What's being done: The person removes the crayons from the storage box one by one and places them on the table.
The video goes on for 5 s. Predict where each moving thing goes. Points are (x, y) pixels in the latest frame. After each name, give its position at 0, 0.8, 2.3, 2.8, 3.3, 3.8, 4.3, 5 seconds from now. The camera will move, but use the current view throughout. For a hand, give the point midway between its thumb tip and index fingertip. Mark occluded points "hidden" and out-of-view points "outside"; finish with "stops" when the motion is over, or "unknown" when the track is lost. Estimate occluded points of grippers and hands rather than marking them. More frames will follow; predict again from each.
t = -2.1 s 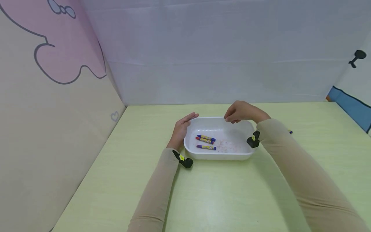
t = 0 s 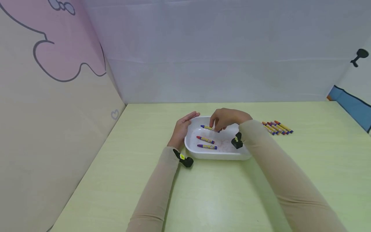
blue crayon: (209, 128) (239, 116) hidden hidden (290, 127) stops
right hand: (213, 130) (242, 118) unknown

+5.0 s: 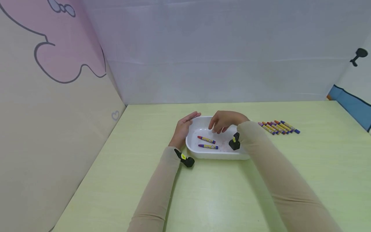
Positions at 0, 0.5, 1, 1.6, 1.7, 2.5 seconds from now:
red crayon: (206, 140) (207, 139) (206, 139) (209, 135) (210, 133) (236, 120)
right hand: (211, 131) (207, 139) (208, 140) (211, 135) (212, 133) (237, 121)

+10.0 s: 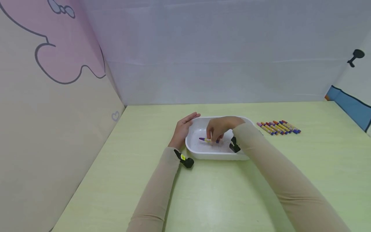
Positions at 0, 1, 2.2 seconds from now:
purple crayon: (209, 140) (237, 117) (288, 120)
right hand: (210, 142) (238, 119) (290, 120)

